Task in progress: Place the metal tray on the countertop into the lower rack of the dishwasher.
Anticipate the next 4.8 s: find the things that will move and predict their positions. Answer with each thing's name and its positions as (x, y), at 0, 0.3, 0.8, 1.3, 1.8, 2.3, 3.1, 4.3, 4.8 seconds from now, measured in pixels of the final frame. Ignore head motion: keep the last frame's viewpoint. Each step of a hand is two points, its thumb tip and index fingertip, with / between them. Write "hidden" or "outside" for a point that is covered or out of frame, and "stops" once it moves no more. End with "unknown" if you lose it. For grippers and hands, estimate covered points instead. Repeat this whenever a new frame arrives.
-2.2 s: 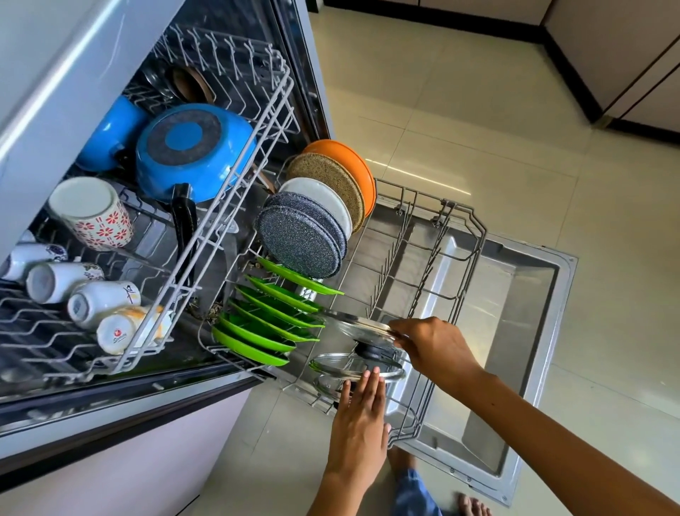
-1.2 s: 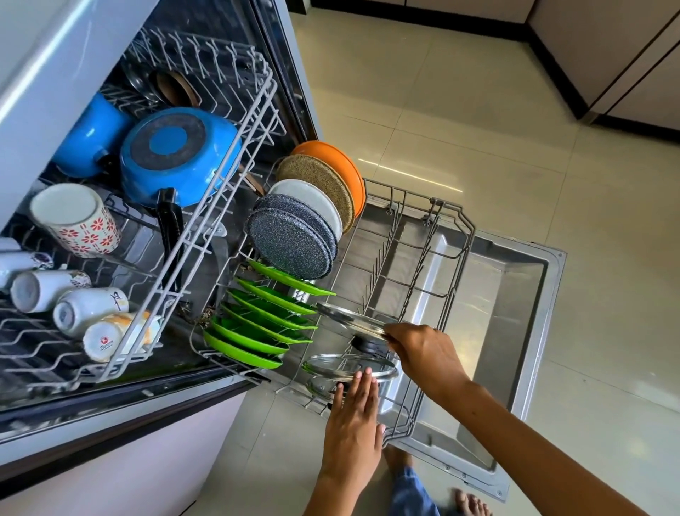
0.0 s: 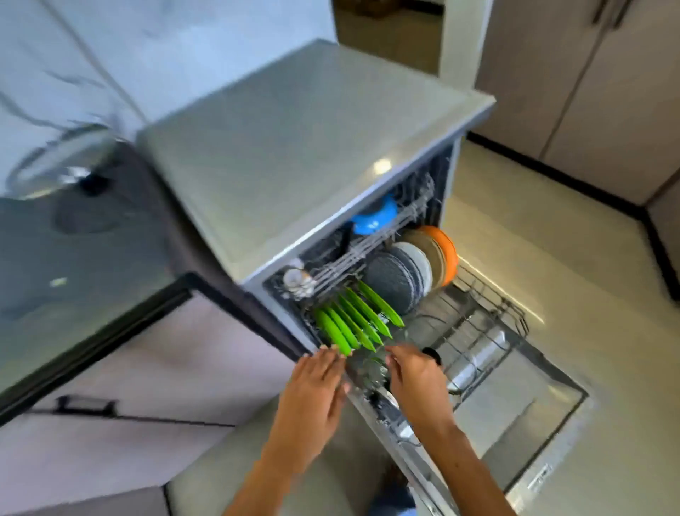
round steel tray: hidden outside outside outside outside outside outside (463, 295) (492, 297)
left hand: (345, 383)/(346, 363) (46, 462)/(70, 416) outside outside outside outside outside (406, 334)/(417, 315) (469, 345)/(473, 318)
right hand: (392, 365)/(385, 360) (137, 376)/(135, 360) outside outside outside outside outside (505, 329)/(497, 328) (524, 314)/(521, 311)

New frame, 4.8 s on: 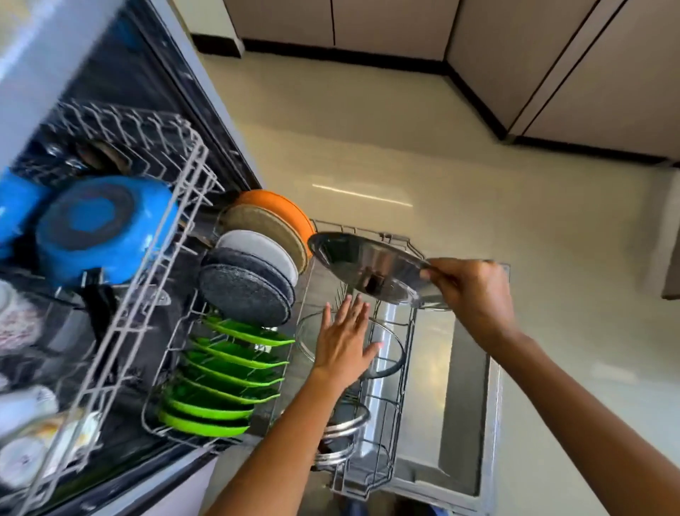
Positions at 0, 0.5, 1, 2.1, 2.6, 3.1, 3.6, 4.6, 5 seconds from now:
round steel tray: (377, 270) (370, 274) (353, 293) (354, 287) (343, 304) (349, 290) (342, 304) (343, 303) (353, 305)
left hand: (382, 336)/(367, 294) (375, 370)/(358, 352) (373, 384)/(360, 354) (367, 385)/(360, 336) stops
right hand: (427, 272)/(421, 270) (400, 255)/(410, 257) (376, 271)/(374, 267) (379, 262)/(377, 259) (366, 280)/(363, 276) (373, 267)/(373, 262) (375, 291)/(372, 289) (393, 304)/(390, 301) (402, 300)/(398, 292)

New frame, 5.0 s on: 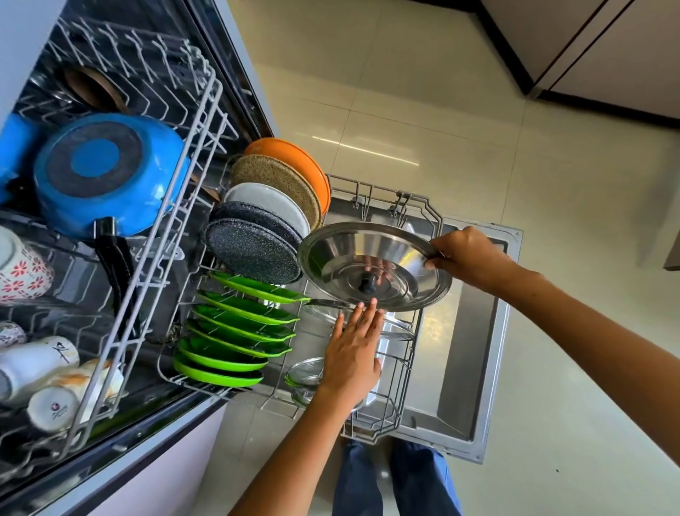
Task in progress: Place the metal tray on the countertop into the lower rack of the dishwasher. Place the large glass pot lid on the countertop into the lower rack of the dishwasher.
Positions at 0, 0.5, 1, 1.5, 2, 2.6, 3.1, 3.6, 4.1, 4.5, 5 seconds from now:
round steel tray: (374, 266) (383, 263) (368, 268) (359, 279) (364, 273) (371, 275) stops
left hand: (381, 346)/(381, 297) (384, 353)/(380, 302) (383, 351)/(381, 302) (381, 350)/(381, 300) (383, 325)/(383, 283) unknown
right hand: (426, 263)/(422, 255) (430, 256)/(430, 245) (409, 255)/(406, 248) (406, 283)/(401, 277) (424, 276)/(422, 265) unknown

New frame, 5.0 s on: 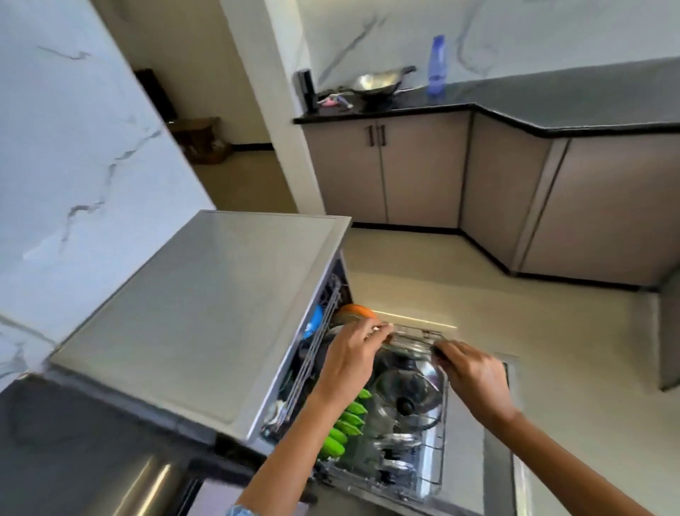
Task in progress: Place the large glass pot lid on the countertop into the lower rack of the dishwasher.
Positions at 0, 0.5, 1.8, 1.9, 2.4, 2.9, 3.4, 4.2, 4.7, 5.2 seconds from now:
large glass pot lid with steel rim: (409, 343) (433, 317) (411, 332) (415, 329) (417, 328) (423, 334) (422, 336) (420, 338) (414, 345) (415, 344)
left hand: (374, 349)/(389, 327) (412, 375)/(407, 355) (408, 385)/(410, 360) (407, 385)/(410, 360) (408, 382)/(411, 358) (408, 382)/(413, 358) (412, 382)/(416, 358) stops
right hand: (435, 355)/(435, 350) (454, 330)/(455, 322) (415, 320)/(414, 317) (420, 317)/(418, 313) (423, 317)/(421, 312) (430, 323)/(429, 320) (429, 324)/(430, 323) (425, 325)/(424, 322) (419, 329)/(420, 328) (427, 332)/(426, 324)

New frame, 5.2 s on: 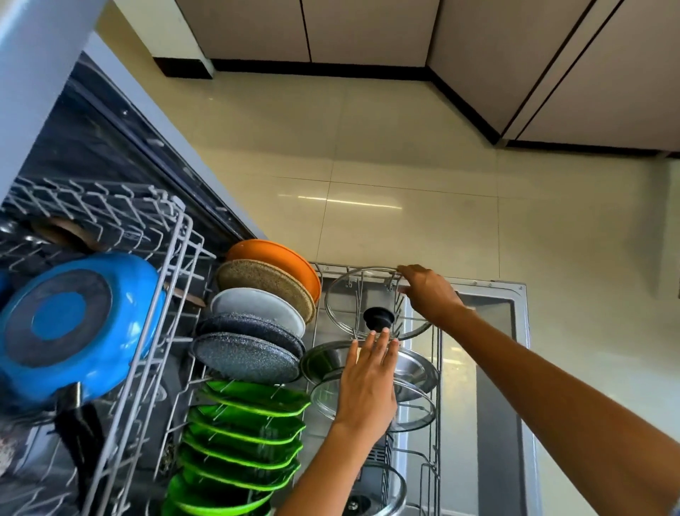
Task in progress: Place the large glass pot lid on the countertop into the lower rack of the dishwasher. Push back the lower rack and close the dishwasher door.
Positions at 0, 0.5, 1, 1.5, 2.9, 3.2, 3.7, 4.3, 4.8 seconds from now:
large glass pot lid with steel rim: (379, 304) (216, 294) stops
lower wire dishwasher rack: (308, 396) (308, 396) (308, 396) (308, 396) (177, 359) (179, 360) (180, 381) stops
left hand: (387, 400)/(393, 346) (407, 371)/(400, 327) outside/(482, 487) (482, 449)/(440, 429) (250, 412)/(205, 392) (249, 415)/(205, 399) (431, 502)/(392, 486) (543, 479)/(516, 462) (526, 470)/(511, 458)
right hand: (405, 289)/(400, 270) (467, 331)/(454, 318) (558, 457)/(504, 429) (483, 411)/(438, 399) (243, 385)/(202, 376) (245, 387)/(206, 379) (444, 415)/(409, 401) (548, 428)/(521, 425) (533, 425)/(525, 429)

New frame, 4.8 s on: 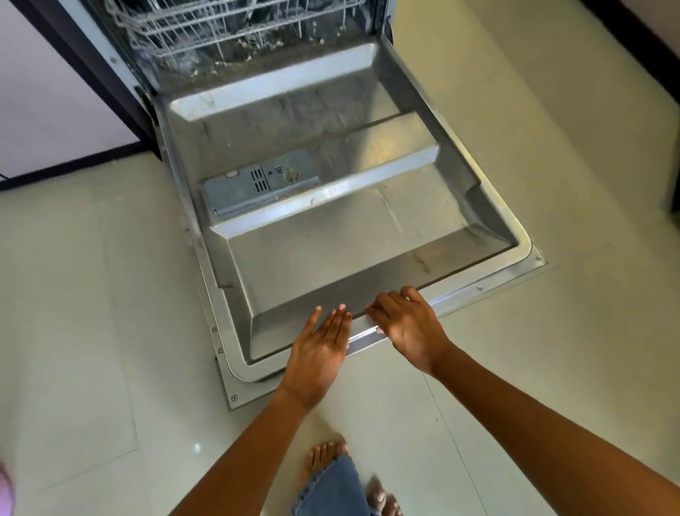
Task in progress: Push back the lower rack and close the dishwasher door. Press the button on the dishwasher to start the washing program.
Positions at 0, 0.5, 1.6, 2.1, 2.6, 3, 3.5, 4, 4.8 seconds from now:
stainless steel dishwasher door: (335, 202) (334, 136) outside outside outside outside outside stops
left hand: (332, 347)/(336, 315) (322, 248)/(323, 219) unknown
right hand: (386, 328)/(378, 313) (397, 237)/(392, 223) unknown

